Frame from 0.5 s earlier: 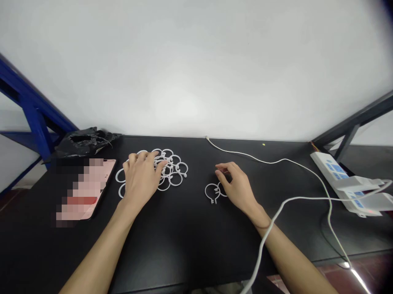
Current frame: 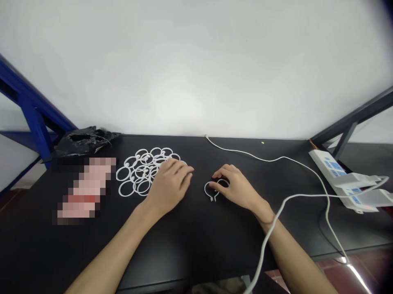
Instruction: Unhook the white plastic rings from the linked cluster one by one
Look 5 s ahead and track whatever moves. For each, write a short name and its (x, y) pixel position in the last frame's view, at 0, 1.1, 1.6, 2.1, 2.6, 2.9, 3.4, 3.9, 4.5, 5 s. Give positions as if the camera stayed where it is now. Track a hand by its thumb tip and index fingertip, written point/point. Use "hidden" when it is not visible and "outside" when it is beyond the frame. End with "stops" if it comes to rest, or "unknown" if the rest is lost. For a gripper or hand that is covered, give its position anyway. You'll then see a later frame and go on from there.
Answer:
white plastic ring: (211, 189) (203, 185) (203, 186) hidden hidden hidden hidden hidden hidden hidden
white plastic ring: (222, 185) (222, 185) (222, 185) (221, 190) (217, 196) (203, 197) (198, 194) (198, 198) hidden hidden
left hand: (190, 173)/(194, 171) (209, 191)/(205, 176) (210, 189)/(207, 177) (149, 169)/(140, 161) (158, 170)/(153, 162) (200, 197)/(200, 193) (200, 199)/(200, 199) (202, 199)/(200, 185) (155, 164)/(147, 156) (164, 168)/(150, 154)
right hand: (211, 182)/(214, 179) (211, 181)/(208, 185) (211, 180)/(208, 181) (217, 192)/(219, 180) (210, 186)/(216, 187) (203, 188)/(209, 192) (203, 192)/(201, 189) (203, 193)/(202, 193) (204, 184)/(201, 182) (208, 178)/(206, 177)

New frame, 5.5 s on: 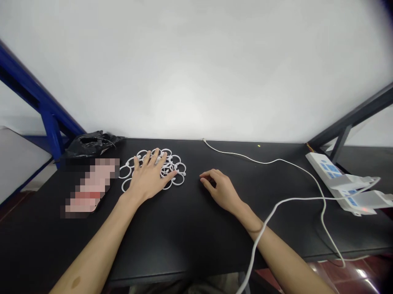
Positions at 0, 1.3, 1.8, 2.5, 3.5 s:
cluster of white plastic rings: (154, 170) (153, 173) (157, 183) (160, 182) (164, 190)
left hand: (176, 171)/(166, 152) (177, 172)/(171, 154) (179, 175)/(171, 154) (152, 165)/(154, 157) (159, 166)/(156, 164)
right hand: (203, 179)/(201, 178) (201, 178)/(199, 178) (196, 185)/(194, 176) stops

